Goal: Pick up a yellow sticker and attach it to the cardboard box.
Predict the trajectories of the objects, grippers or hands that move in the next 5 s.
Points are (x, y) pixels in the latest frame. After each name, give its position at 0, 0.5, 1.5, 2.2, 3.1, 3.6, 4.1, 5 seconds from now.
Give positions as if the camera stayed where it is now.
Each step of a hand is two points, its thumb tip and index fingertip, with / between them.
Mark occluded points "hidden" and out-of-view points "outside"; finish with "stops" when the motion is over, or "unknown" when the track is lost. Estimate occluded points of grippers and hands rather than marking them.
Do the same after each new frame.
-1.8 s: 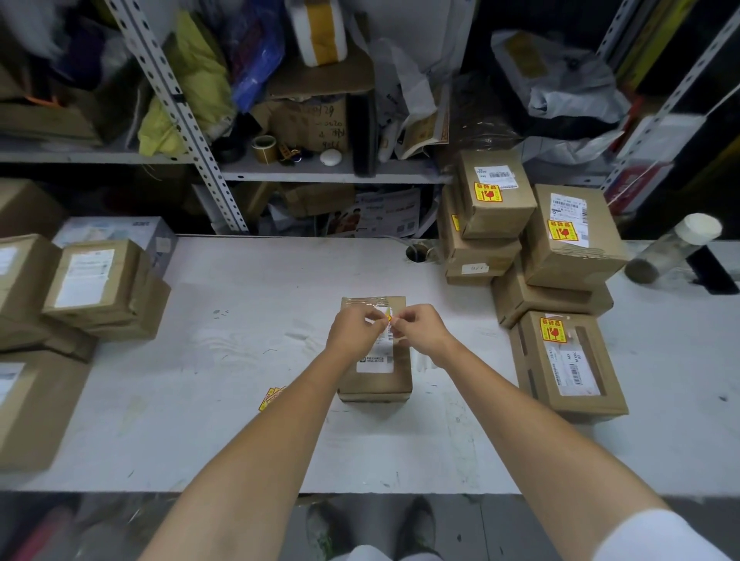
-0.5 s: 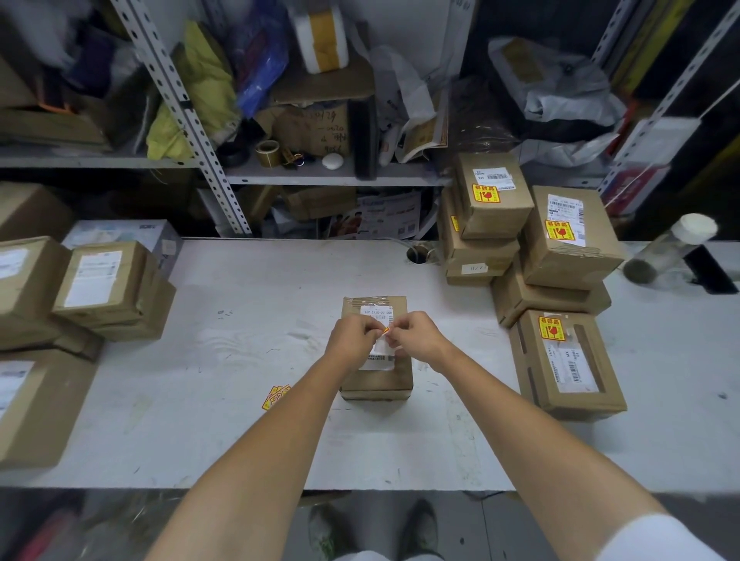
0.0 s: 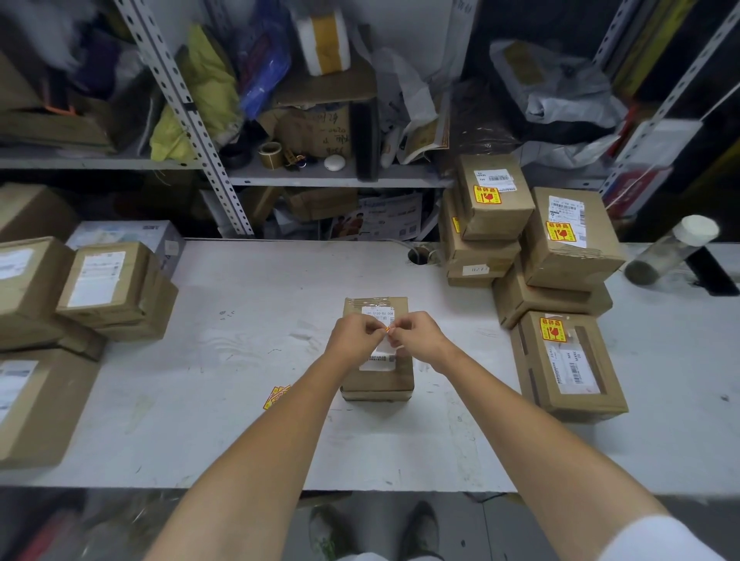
medium cardboard box with white label: (377, 350) (377, 350) (377, 350) (374, 345) (373, 344) (374, 342) (374, 345) (381, 310)
yellow fragile sticker: (387, 331) (385, 331) (361, 331) (353, 351) (357, 355) (356, 355) (354, 357) (361, 324)
left hand: (381, 329)/(387, 332) (379, 327)/(383, 330) (347, 328)/(349, 320) (349, 353)/(345, 349) (360, 353)/(342, 354) (370, 346)/(350, 340) (363, 345)/(346, 333) (364, 320)/(353, 300)
right hand: (393, 329)/(388, 336) (391, 329)/(386, 336) (411, 347)/(410, 347) (393, 352)/(398, 353) (393, 351)/(398, 352) (393, 350)/(395, 349) (392, 353)/(408, 369) (395, 322)/(401, 334)

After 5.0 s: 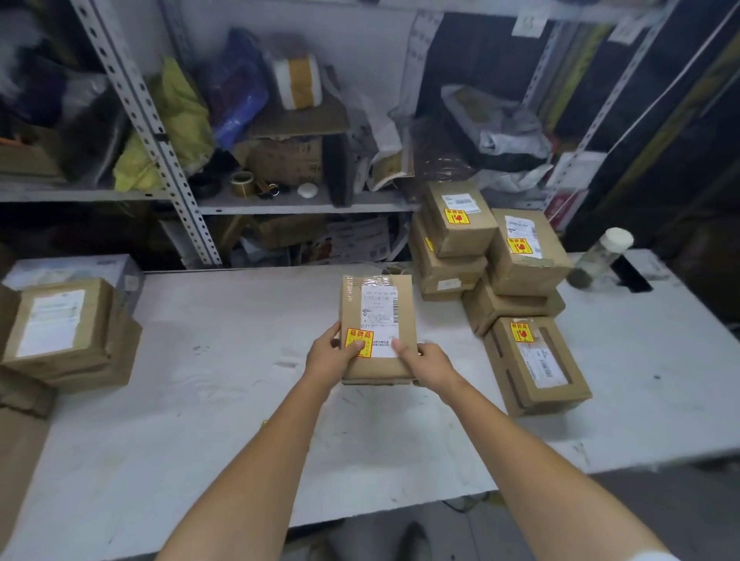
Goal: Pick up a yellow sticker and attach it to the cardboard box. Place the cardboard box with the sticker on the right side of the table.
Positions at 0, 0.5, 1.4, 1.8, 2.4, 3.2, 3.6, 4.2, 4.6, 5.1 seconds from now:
medium cardboard box with white label: (377, 327) (438, 325) (565, 338) (556, 341) (553, 341) (564, 343) stops
yellow fragile sticker: (360, 342) (422, 340) (573, 353) stops
left hand: (361, 338)/(346, 321) (429, 340)/(408, 318) (588, 352)/(553, 335) (580, 354)/(546, 338) (578, 353)/(545, 337) (351, 366)/(338, 355) (288, 372)/(277, 364) (137, 388)/(125, 381) (31, 386)/(13, 379) (29, 353)/outside
right hand: (392, 338)/(395, 349) (462, 337)/(459, 345) (620, 350)/(610, 360) (611, 351)/(602, 362) (607, 346)/(601, 350) (447, 356)/(446, 367) (388, 350)/(405, 352) (241, 332)/(251, 320) (112, 337)/(136, 320) (63, 325)/(89, 311)

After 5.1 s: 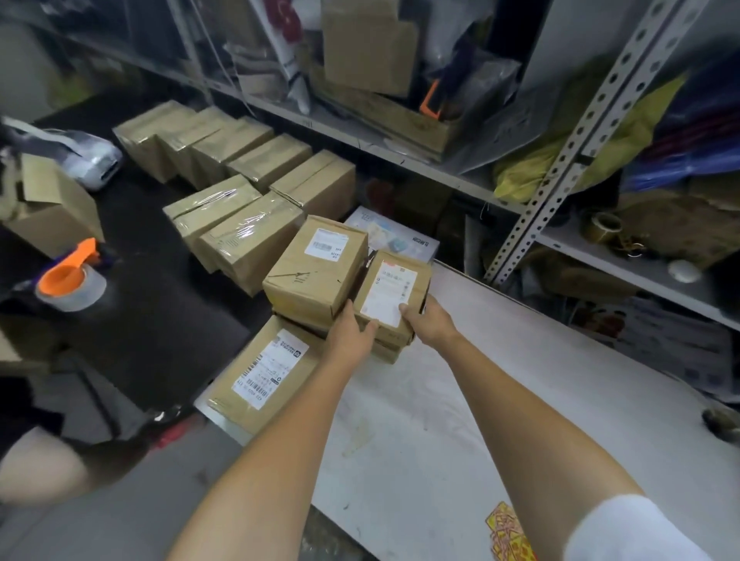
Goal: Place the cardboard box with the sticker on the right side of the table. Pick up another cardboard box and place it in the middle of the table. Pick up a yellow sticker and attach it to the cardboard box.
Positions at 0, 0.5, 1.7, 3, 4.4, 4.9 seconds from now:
small cardboard box with white label: (391, 296) (405, 307) outside outside outside outside
left hand: (376, 320)/(344, 298) (386, 317)/(370, 301) outside outside/(553, 541) outside (689, 556)/outside
right hand: (402, 305)/(415, 296) (419, 324)/(424, 300) outside outside outside outside

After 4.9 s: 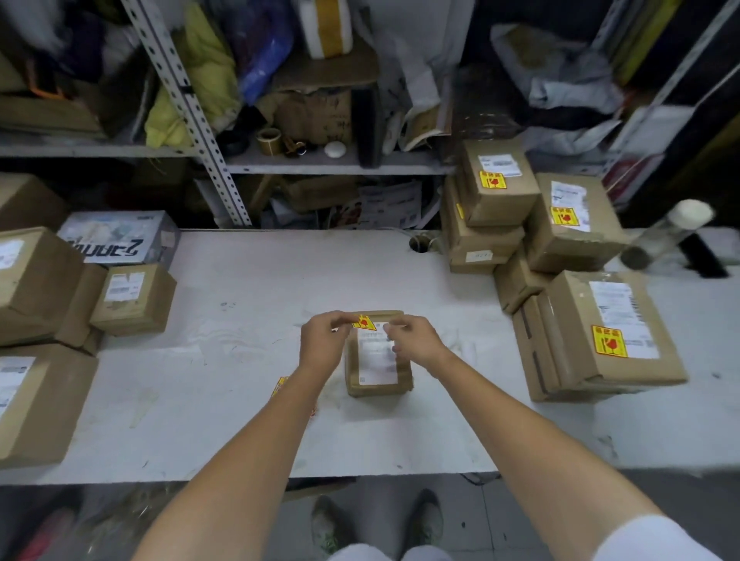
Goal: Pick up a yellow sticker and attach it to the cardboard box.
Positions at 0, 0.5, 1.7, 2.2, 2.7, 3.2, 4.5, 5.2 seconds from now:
yellow fragile sticker: (365, 323) (392, 324) (378, 336) (392, 322) (384, 331) stops
left hand: (345, 325)/(358, 320) (377, 323)/(377, 310) (376, 323)/(381, 315) (391, 325)/(393, 322) (381, 332)/(388, 326) stops
right hand: (386, 325)/(388, 327) (408, 337)/(409, 331) (389, 336)/(387, 340) (397, 326)/(394, 331) (389, 327)/(385, 332) (391, 332)/(385, 338) (391, 331)/(399, 329) (390, 330)/(384, 334)

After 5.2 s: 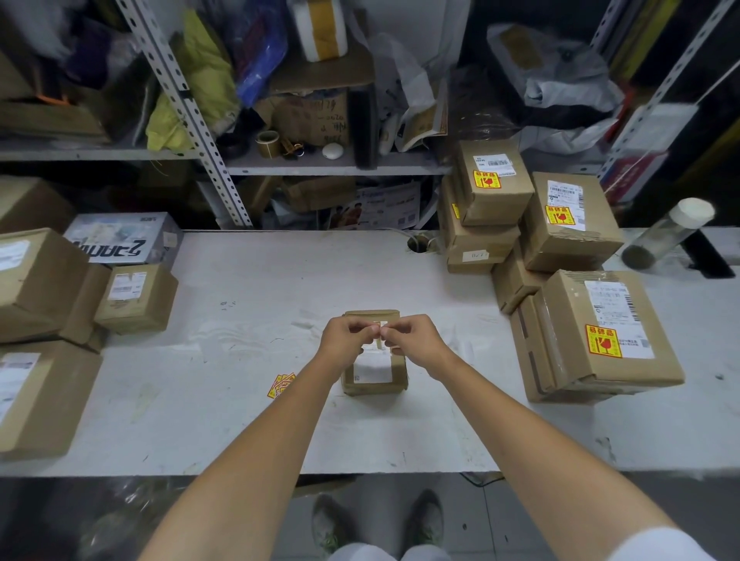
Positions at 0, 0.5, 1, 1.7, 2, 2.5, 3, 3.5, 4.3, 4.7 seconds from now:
yellow fragile sticker: (380, 334) (380, 335) (376, 339) (367, 343) stops
left hand: (377, 328)/(379, 327) (376, 327)/(377, 327) (373, 328)/(375, 331) (364, 329)/(369, 332) (364, 330)/(367, 332) (361, 332)/(365, 333) (363, 334)/(365, 334) (363, 333)/(369, 337) stops

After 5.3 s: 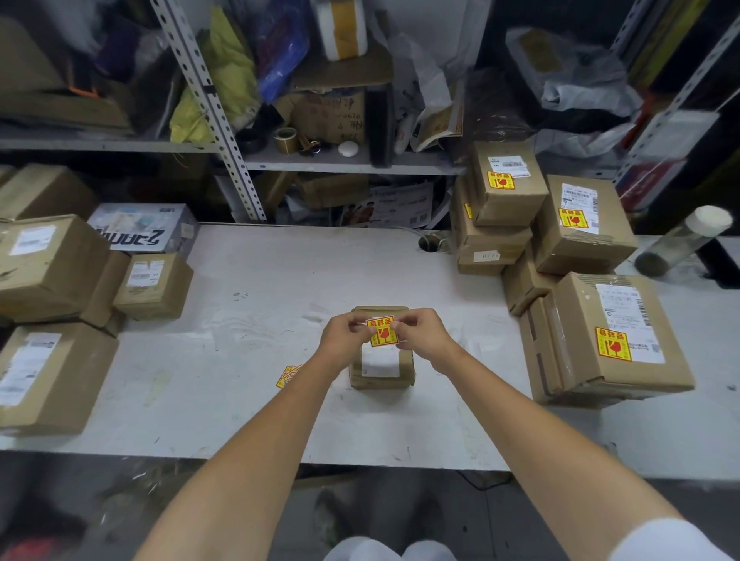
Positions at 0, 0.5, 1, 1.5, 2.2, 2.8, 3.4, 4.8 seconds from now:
yellow fragile sticker: (383, 331) (386, 326) (394, 334) (394, 334) (387, 338) (387, 336) (392, 339) (367, 357)
left hand: (373, 327)/(371, 320) (374, 327)/(374, 327) (376, 327)/(384, 331) (380, 329)/(384, 335) (370, 339)/(374, 337) (373, 328)/(375, 331) (385, 334)/(385, 336) (358, 353)/(356, 344)
right hand: (395, 321)/(390, 324) (399, 319)/(395, 320) (401, 319)/(395, 319) (402, 318)/(394, 318) (394, 326)/(391, 324) (393, 323)/(388, 325) (399, 333)/(397, 337) (401, 353)/(405, 341)

